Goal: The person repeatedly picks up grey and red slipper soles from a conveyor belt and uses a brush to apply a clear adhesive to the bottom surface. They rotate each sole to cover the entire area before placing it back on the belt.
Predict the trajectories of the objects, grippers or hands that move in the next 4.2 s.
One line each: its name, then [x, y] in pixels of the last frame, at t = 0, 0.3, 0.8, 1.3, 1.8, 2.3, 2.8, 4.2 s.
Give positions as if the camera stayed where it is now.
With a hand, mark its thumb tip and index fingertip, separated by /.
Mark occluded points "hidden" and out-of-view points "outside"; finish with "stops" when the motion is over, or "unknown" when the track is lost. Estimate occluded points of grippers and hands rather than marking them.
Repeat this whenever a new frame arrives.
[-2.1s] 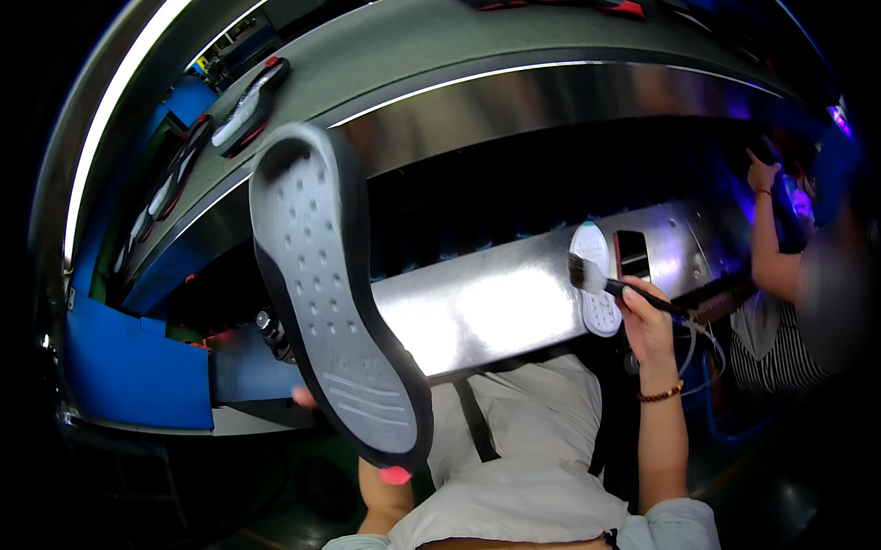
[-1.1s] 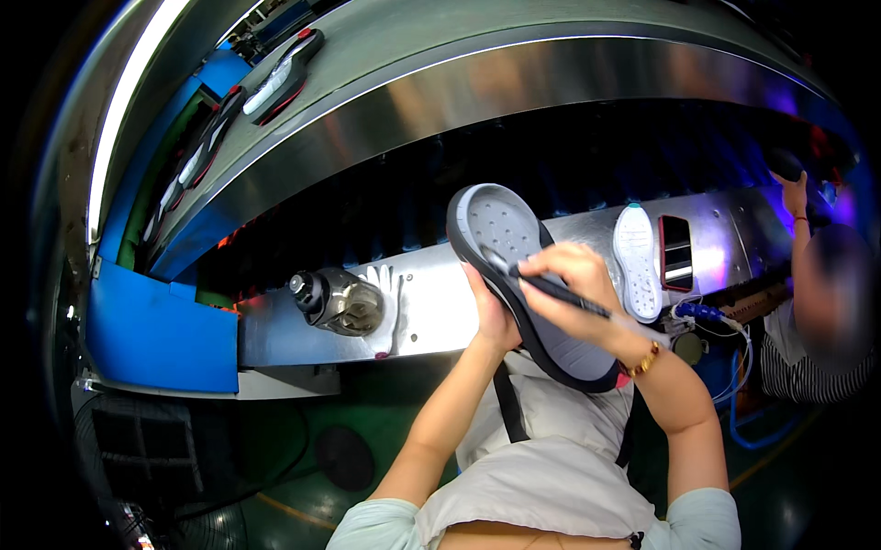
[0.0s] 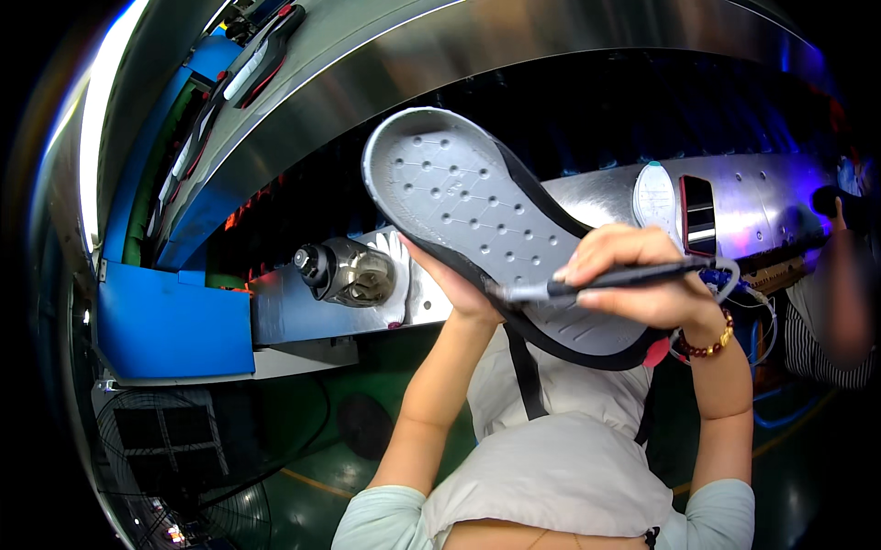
black-handled glue brush: [595, 280] [607, 307] [637, 292] [628, 284] [601, 307] [599, 301] [611, 338] [625, 235]
grey and red slipper sole: [502, 241] [482, 229] [464, 219] [478, 163] [488, 137] [502, 146] [591, 236] [565, 251]
left hand: [395, 237]/[459, 183] [371, 232]/[438, 172] [336, 212]/[398, 155] [306, 220]/[417, 128] [396, 250]/[449, 190] [399, 233]/[443, 191] [498, 212]/[550, 208] [489, 214]/[570, 224]
right hand: [590, 305]/[579, 285] [598, 328]/[588, 313] [634, 311]/[625, 290] [652, 299]/[640, 271] [599, 329]/[597, 306] [600, 324]/[588, 303] [608, 362]/[592, 349] [619, 244]/[613, 224]

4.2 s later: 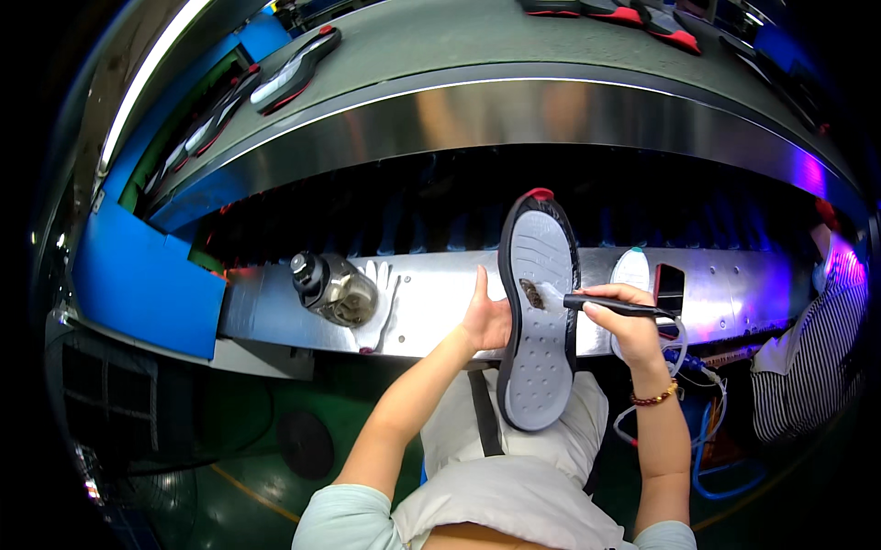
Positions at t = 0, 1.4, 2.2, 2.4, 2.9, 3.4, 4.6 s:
black-handled glue brush: [592, 302] [584, 375] [608, 326] [596, 368] [595, 362] [618, 361] [626, 372]
grey and red slipper sole: [537, 311] [512, 308] [502, 285] [480, 260] [461, 248] [461, 235] [557, 351]
left hand: [477, 266]/[546, 289] [455, 276]/[516, 271] [442, 265]/[507, 240] [422, 258]/[529, 226] [385, 248]/[493, 191] [380, 229]/[476, 186] [545, 313]/[556, 333]
right hand: [586, 309]/[584, 292] [566, 386]/[560, 370] [594, 343]/[590, 322] [583, 379]/[578, 361] [586, 378]/[584, 362] [618, 380]/[614, 360] [621, 395]/[606, 388]

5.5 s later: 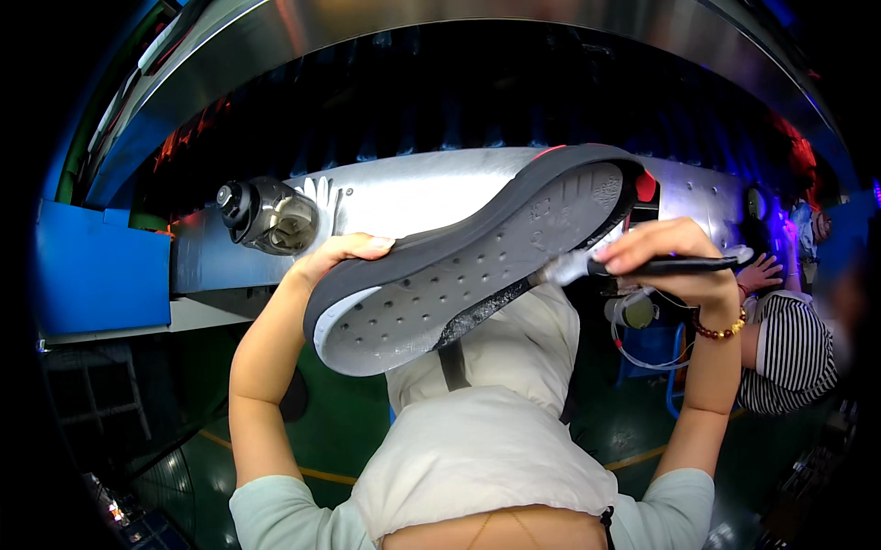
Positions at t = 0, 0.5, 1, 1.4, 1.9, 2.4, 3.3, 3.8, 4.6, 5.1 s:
black-handled glue brush: [633, 267] [599, 209] [644, 250] [627, 248] [631, 241] [615, 239] [628, 230] [636, 238] [562, 236] [557, 167]
grey and red slipper sole: [482, 261] [505, 225] [396, 85] outside outside stops
grey and red slipper sole: hidden hidden hidden outside outside outside outside [405, 251] [462, 229] [504, 235]
left hand: [378, 249]/[401, 252] [434, 225]/[473, 226] [278, 140]/[356, 117] outside outside outside [223, 15]/outside [329, 258]/[426, 224] [386, 209]/[434, 189] [436, 216]/[497, 208]
right hand: [626, 285]/[618, 268] [593, 215]/[585, 205] [661, 262]/[654, 239] [636, 255]/[631, 241] [638, 242]/[633, 232] [615, 235]/[610, 228] [628, 235]/[629, 221] [639, 240]/[639, 228] [556, 254]/[551, 221] [550, 166]/[547, 153]

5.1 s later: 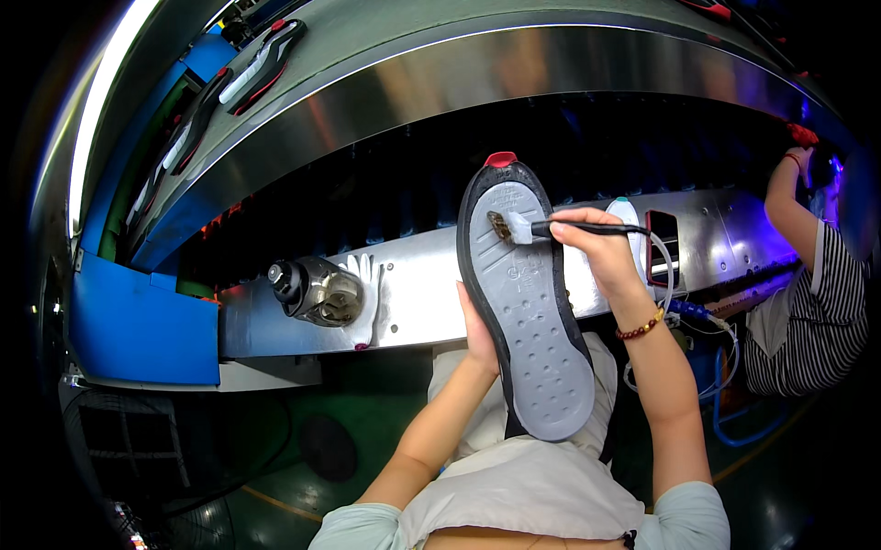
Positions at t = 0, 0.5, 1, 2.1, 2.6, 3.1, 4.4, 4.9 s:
black-handled glue brush: [562, 228] [530, 291] [561, 260] [595, 350] [589, 351] [573, 353] [627, 338] [596, 318]
grey and red slipper sole: [526, 296] [511, 283] [532, 291] [445, 237] [437, 221] [517, 204] [510, 312] [462, 259]
left hand: [463, 285]/[518, 271] [456, 273]/[509, 259] [458, 266]/[542, 253] [358, 249]/[450, 183] [345, 238]/[439, 172] [416, 279]/[471, 241] [439, 295]/[462, 292] [396, 246]/[458, 220]
right hand: [555, 228]/[552, 217] [512, 292]/[511, 271] [549, 272]/[547, 255] [575, 366]/[563, 349] [577, 371]/[567, 354] [565, 375]/[557, 351] [622, 362]/[607, 351] [595, 330]/[589, 306]

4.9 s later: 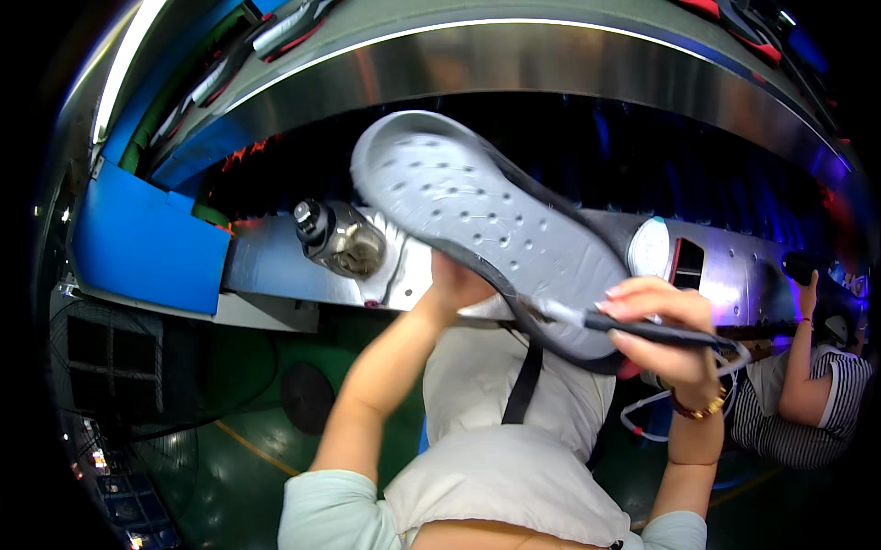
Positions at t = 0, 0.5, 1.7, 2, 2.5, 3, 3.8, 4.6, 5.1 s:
black-handled glue brush: [619, 326] [566, 364] [626, 335] [631, 314] [604, 327] [606, 319] [647, 344] [664, 269] [698, 305]
grey and red slipper sole: [496, 236] [517, 235] [482, 192] [520, 170] [550, 164] [565, 168] [583, 298] [585, 280] [554, 149]
left hand: [431, 208]/[498, 197] [451, 208]/[524, 198] [380, 182]/[444, 134] [366, 161]/[480, 114] [435, 237]/[500, 193] [450, 204]/[502, 175] [541, 255]/[560, 271] [519, 266]/[555, 273] [392, 180]/[469, 158]
right hand: [615, 338]/[616, 312] [558, 355]/[558, 347] [608, 354]/[607, 332] [637, 329]/[632, 305] [589, 350]/[591, 331] [597, 341]/[593, 320] [627, 362]/[617, 352] [654, 272]/[648, 259] [719, 321]/[712, 300]

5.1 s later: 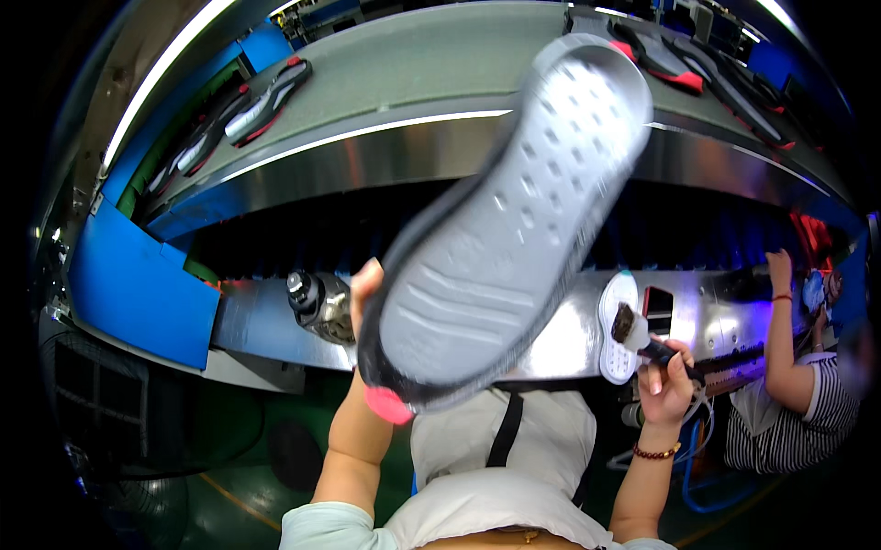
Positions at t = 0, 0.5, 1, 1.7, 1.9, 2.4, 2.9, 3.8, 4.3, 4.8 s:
black-handled glue brush: [657, 351] [653, 345] [640, 353] [652, 335] [651, 341] [643, 343] [586, 322] [567, 398] [586, 351] [581, 380]
grey and red slipper sole: [502, 234] [415, 8] [405, 30] stops
grey and red slipper sole: [596, 27] [596, 27] [587, 29] [491, 136] [438, 177] [419, 351] [525, 343] [498, 315] [535, 337] [510, 299]
left hand: [364, 267]/[430, 245] [379, 20]/[393, 31] [583, 60]/[566, 47] [425, 233]/[439, 193] [394, 310]/[408, 255] [357, 347]/[416, 305] [451, 307]/[522, 295] [431, 292]/[492, 278] [450, 296]/[525, 278] [410, 282]/[483, 241]
right hand: [678, 362]/[669, 344] [672, 353]/[665, 342] [657, 356]/[650, 348] [670, 344]/[664, 333] [671, 349]/[664, 338] [648, 350]/[649, 336] [587, 326]/[585, 308] [551, 400]/[546, 387] [563, 371]/[556, 354] [568, 393]/[564, 376]

